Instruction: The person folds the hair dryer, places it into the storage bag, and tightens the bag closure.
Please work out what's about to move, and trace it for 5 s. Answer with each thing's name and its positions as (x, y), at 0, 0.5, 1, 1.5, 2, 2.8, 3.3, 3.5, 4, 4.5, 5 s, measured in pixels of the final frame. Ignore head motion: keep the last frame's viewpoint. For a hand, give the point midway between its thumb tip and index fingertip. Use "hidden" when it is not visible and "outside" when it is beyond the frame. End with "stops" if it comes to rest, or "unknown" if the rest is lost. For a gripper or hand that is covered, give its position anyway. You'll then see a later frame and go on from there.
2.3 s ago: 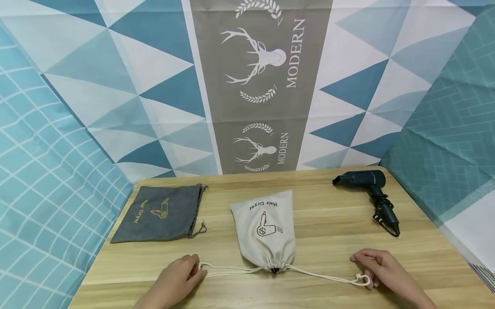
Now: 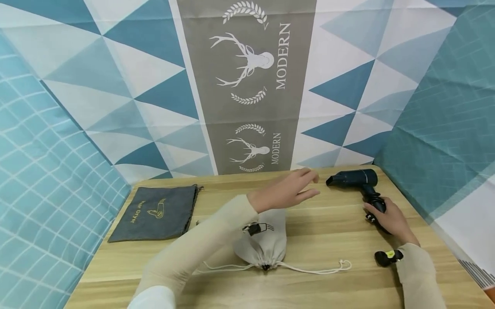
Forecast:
dark teal hair dryer: (364, 183) (365, 182) (365, 182) (362, 182) (364, 181) (344, 172) (331, 166) (320, 168) (294, 179) (267, 207) (254, 220)
left hand: (318, 190) (340, 176) (342, 172) (336, 180) (335, 183) (320, 174) (307, 176) (297, 180) (270, 177) (257, 182) (254, 191)
right hand: (376, 202) (374, 202) (372, 201) (373, 203) (372, 201) (362, 192) (351, 187) (343, 189) (322, 196) (300, 216) (287, 229)

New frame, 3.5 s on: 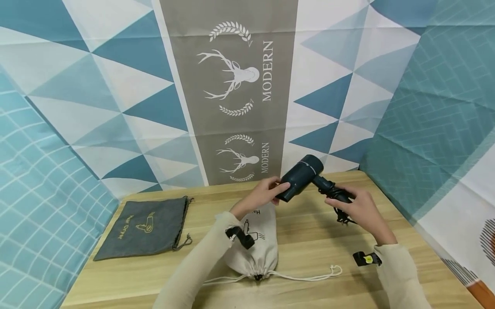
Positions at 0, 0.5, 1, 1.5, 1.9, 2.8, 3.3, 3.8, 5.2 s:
dark teal hair dryer: (307, 174) (282, 186) (257, 214) (244, 229) (233, 230) (219, 244) (217, 243) (215, 240) (211, 256)
left hand: (285, 187) (258, 185) (246, 190) (243, 200) (236, 203) (224, 219) (216, 222) (206, 216) (199, 232)
right hand: (329, 194) (309, 202) (288, 222) (276, 236) (271, 238) (248, 254) (244, 251) (242, 243) (230, 253)

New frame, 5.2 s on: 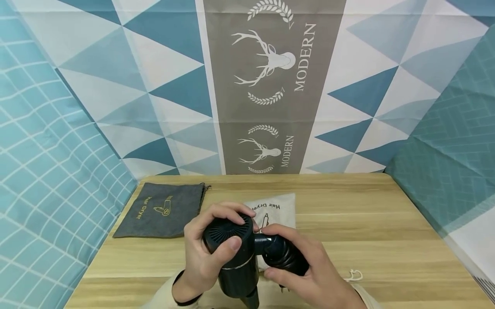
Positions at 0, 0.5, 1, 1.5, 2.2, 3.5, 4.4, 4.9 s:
dark teal hair dryer: (244, 254) (245, 256) (250, 259) (245, 254) (232, 232) (250, 210) (243, 218) (241, 223)
dark gray drawstring bag: (161, 209) (161, 209) (161, 209) (161, 209) (161, 209) (155, 209) (172, 210) (179, 211)
left hand: (235, 229) (234, 231) (235, 234) (225, 227) (197, 203) (201, 194) (200, 226) (205, 222)
right hand: (262, 252) (263, 252) (266, 246) (263, 242) (257, 240) (276, 215) (265, 218) (262, 221)

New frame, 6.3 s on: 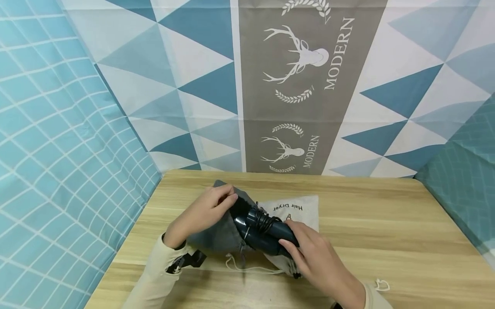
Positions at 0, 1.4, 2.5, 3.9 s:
dark teal hair dryer: (261, 231) (265, 240) (269, 250) (268, 251)
dark gray drawstring bag: (219, 227) (229, 244) (236, 247) (236, 250)
left hand: (228, 202) (243, 216) (254, 227) (252, 229)
right hand: (277, 234) (274, 238) (268, 240) (281, 252)

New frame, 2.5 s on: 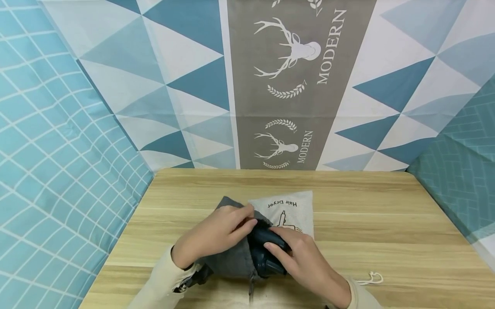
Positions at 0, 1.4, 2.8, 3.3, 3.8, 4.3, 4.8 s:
dark teal hair dryer: (263, 249) (262, 250) (269, 258) hidden hidden hidden hidden
dark gray drawstring bag: (229, 247) (229, 250) (240, 252) (229, 226) (227, 233) (224, 243) (226, 244)
left hand: (247, 227) (246, 228) (258, 246) (256, 257) (246, 246) (238, 250) (242, 266)
right hand: (262, 238) (275, 250) (263, 252) (255, 240) (243, 248) (239, 278) (251, 285)

